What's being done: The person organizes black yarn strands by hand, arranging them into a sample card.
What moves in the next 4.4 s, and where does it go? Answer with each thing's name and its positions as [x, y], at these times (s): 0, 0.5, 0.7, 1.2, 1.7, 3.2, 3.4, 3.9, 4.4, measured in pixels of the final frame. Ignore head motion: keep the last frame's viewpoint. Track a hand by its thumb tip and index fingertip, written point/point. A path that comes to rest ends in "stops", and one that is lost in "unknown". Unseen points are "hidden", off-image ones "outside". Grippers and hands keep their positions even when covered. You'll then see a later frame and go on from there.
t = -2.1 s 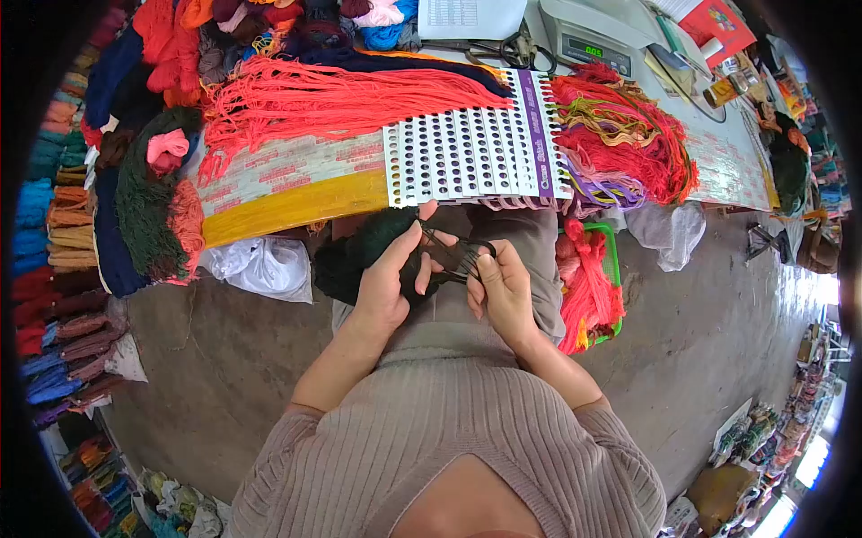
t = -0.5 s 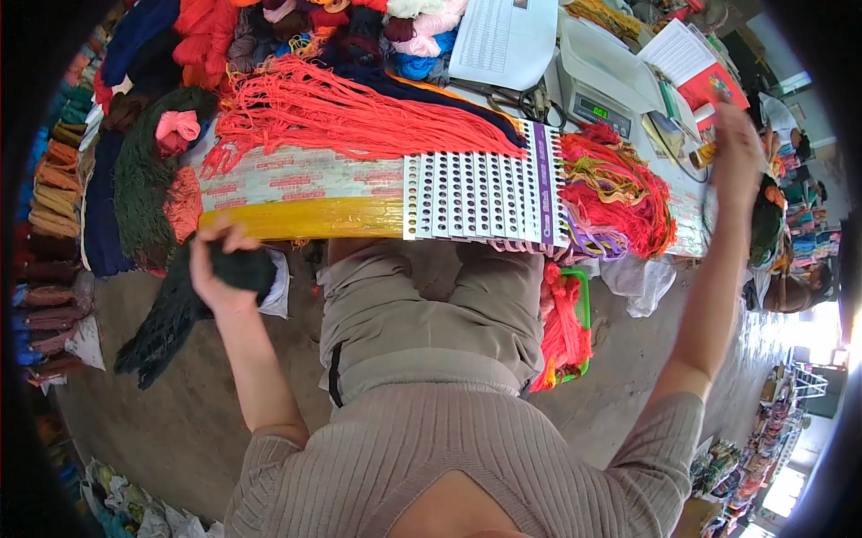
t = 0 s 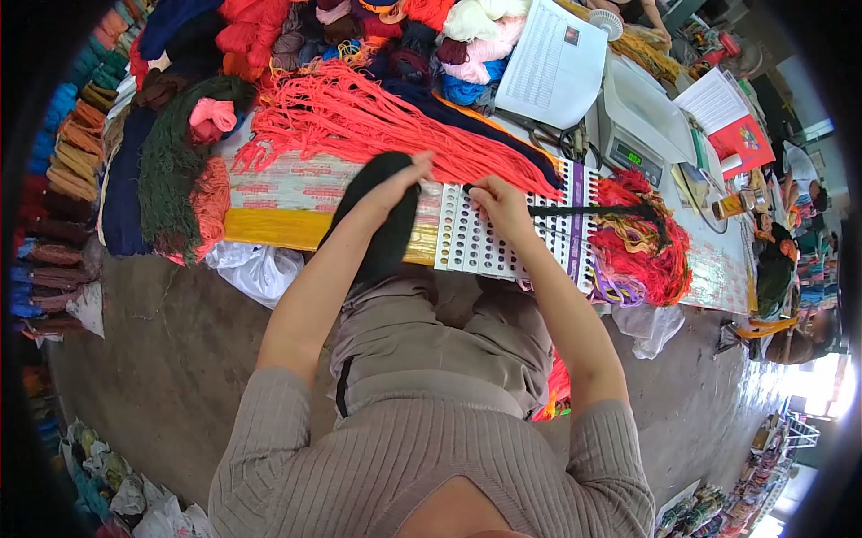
bunch of black yarn strands: [566, 210] [555, 208] [557, 208] [553, 209] [555, 209] [552, 209] [549, 209] [556, 209] [547, 210]
left hand: [423, 169]/[429, 181] [439, 193]/[445, 205] [451, 198]/[453, 199] [448, 200]/[448, 200] [447, 199]/[447, 200] [445, 199]/[446, 200] [444, 196]/[447, 200] [449, 187]/[451, 201] [431, 179]/[432, 193]

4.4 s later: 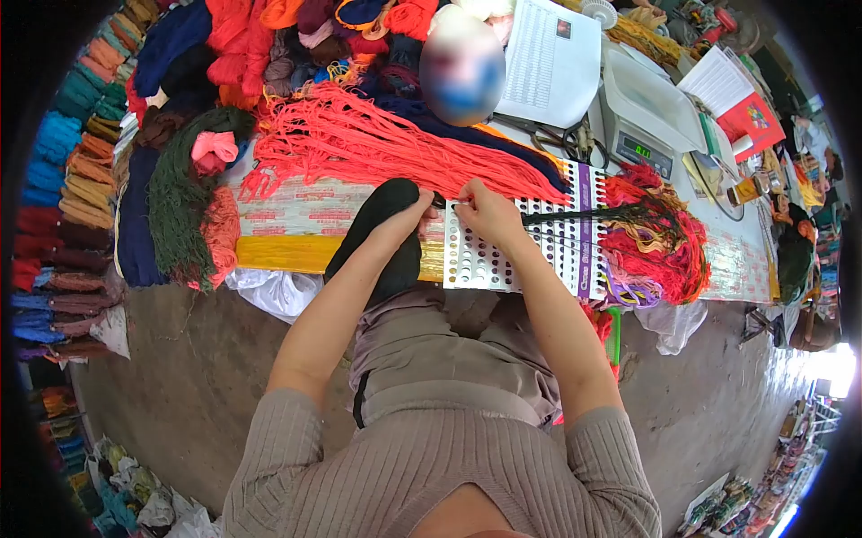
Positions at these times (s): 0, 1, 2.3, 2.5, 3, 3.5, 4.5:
large black yarn skein: [377, 225] [387, 223] [387, 243] [385, 245] [405, 240] [350, 242] [387, 226]
bunch of black yarn strands: [552, 217] [548, 214] [533, 213] [533, 214] [536, 212] [392, 182] [324, 195]
left hand: [431, 195]/[434, 208] [442, 201]/[443, 208] [423, 197]/[425, 204] [409, 189]/[414, 190] [451, 210]/[456, 202] [347, 168]/[364, 166] [429, 212]/[432, 181]

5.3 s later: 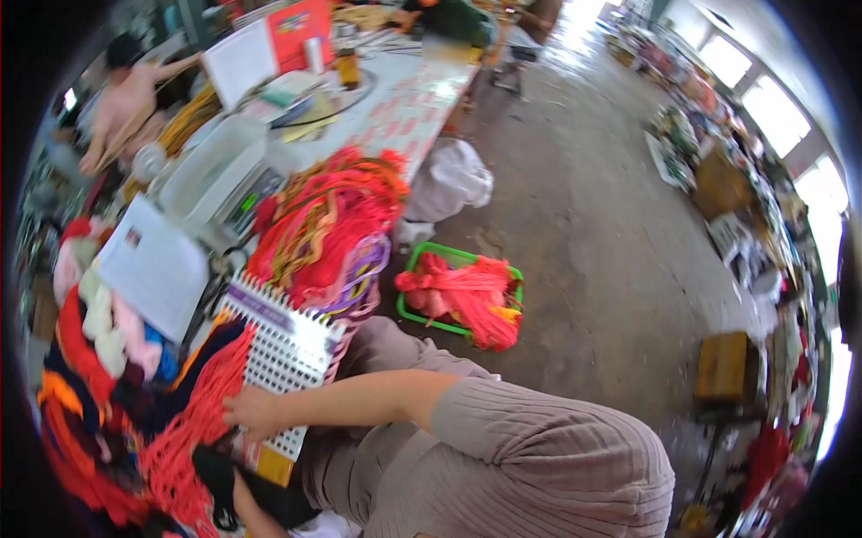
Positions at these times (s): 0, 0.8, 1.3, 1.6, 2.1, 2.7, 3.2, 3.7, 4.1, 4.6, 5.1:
large black yarn skein: [249, 492] [245, 482] outside [263, 523] [260, 527] [256, 519] [283, 494] [296, 494] [262, 526] outside [258, 535]
bunch of black yarn strands: [226, 438] [223, 435] [219, 454] [206, 457] stops
bunch of black yarn strands: hidden hidden hidden hidden [257, 485] [260, 478] [267, 482] [275, 487] [282, 491] [266, 504] [266, 495]
left hand: [232, 403]/[221, 392] [245, 313]/[239, 299] [211, 534]/[212, 519] [244, 493]/[247, 470] [235, 505]/[237, 481] [240, 494]/[247, 472] [255, 473]/[266, 457] [271, 463]/[278, 449] [248, 498]/[259, 479] [239, 515]/[240, 490] [238, 514]/[238, 493]
right hand: [251, 438]/[237, 420] [251, 438]/[237, 418] [222, 441]/[218, 435] [266, 486]/[263, 484] [265, 467]/[272, 475] [264, 462]/[279, 472] [295, 460]/[305, 468] [320, 465]/[327, 472] [288, 478]/[295, 480] [278, 495]/[289, 498] [276, 484]/[284, 487]

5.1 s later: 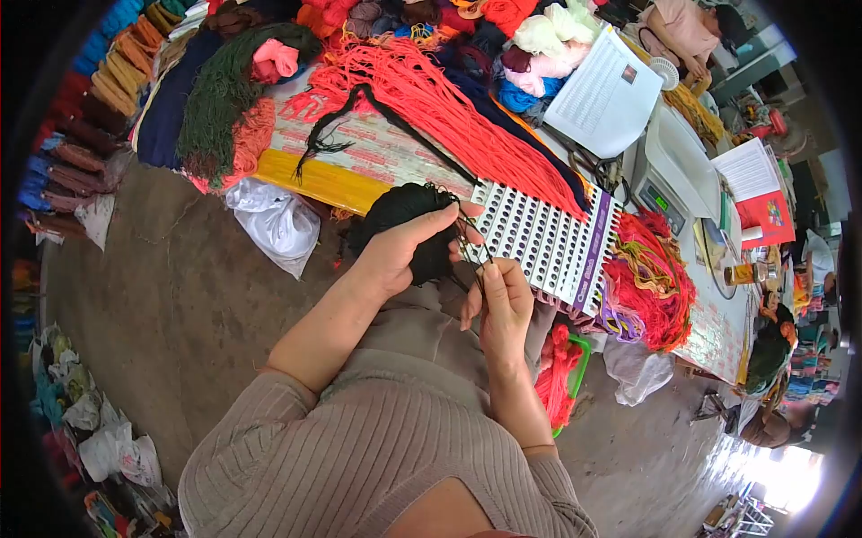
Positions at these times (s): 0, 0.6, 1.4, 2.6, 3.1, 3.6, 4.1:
large black yarn skein: [404, 222] [420, 225] [422, 222] [414, 214] [411, 214] [344, 226] [264, 228]
bunch of black yarn strands: [478, 252] [481, 279] [504, 240] [505, 237] [502, 241] [602, 270] [743, 344]
left hand: [448, 205]/[474, 210] [467, 222]/[478, 242] [470, 213]/[495, 226] [459, 204]/[483, 210] [454, 203]/[476, 204] [275, 170]/[264, 184] [224, 169]/[244, 149]
right hand: [495, 268]/[482, 273] [484, 293]/[467, 305] [497, 249]/[489, 254] [517, 249]/[498, 257] [516, 251]/[500, 264] [733, 308]/[721, 294] [825, 297]/[813, 293]

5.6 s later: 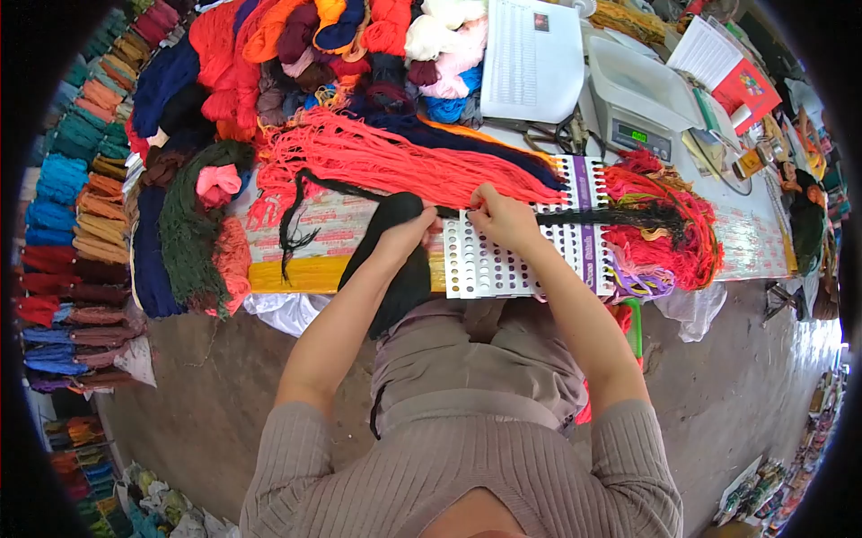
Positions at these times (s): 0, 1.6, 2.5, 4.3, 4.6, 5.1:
large black yarn skein: [389, 242] [382, 250] [404, 239] [284, 248] [354, 269] [363, 273]
bunch of black yarn strands: [343, 187] [343, 187] [343, 187] [354, 189] [362, 190] [362, 190]
bunch of black yarn strands: [566, 217] [340, 219] [340, 218] [376, 198] stops
left hand: [436, 209]/[442, 222] [435, 214]/[432, 183] [445, 216]/[448, 196] [291, 201]/[296, 195] [351, 219]/[367, 222] [364, 218]/[376, 220]
right hand: [475, 215]/[481, 204] [486, 212]/[491, 205] [462, 226]/[475, 204] [463, 220]/[474, 211] [475, 217]/[477, 211] [462, 316]/[462, 315]

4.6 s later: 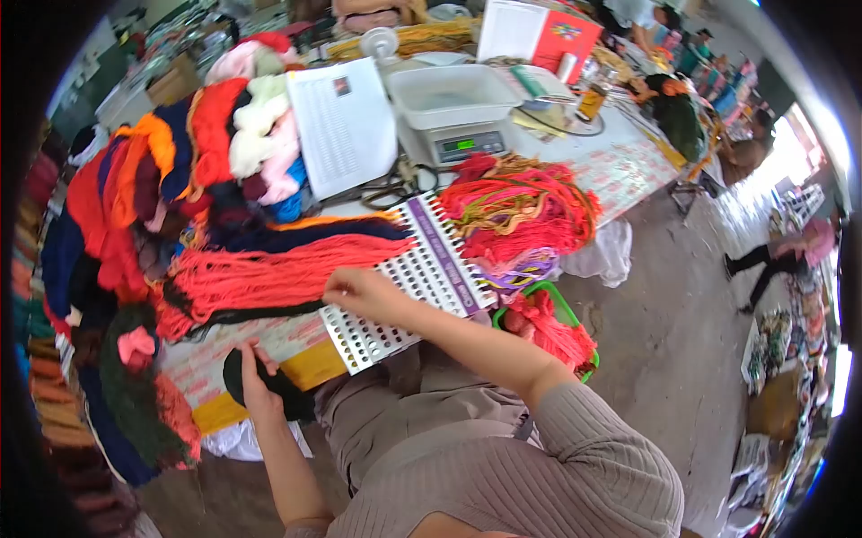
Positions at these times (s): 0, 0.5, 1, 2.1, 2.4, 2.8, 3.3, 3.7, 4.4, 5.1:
large black yarn skein: [263, 385] [275, 384] [271, 386] [274, 387] [273, 392] [286, 416] [309, 398] hidden hidden [286, 428]
left hand: [241, 345]/[255, 342] [253, 338]/[264, 335] [252, 338]/[264, 336] [251, 339]/[263, 333] [246, 351]/[260, 343] [258, 382]/[275, 374] [265, 344]/[279, 336] [285, 323]/[299, 316] [292, 322]/[303, 312] [244, 411]/[256, 389]
right hand: [330, 302]/[332, 294] [383, 381]/[384, 379] [383, 363]/[379, 353] [387, 361]/[380, 355] [386, 381]/[382, 377] [360, 427]/[355, 420] [382, 440]/[377, 436] [380, 444]/[376, 440] [386, 449]/[381, 447] [328, 418]/[324, 409]

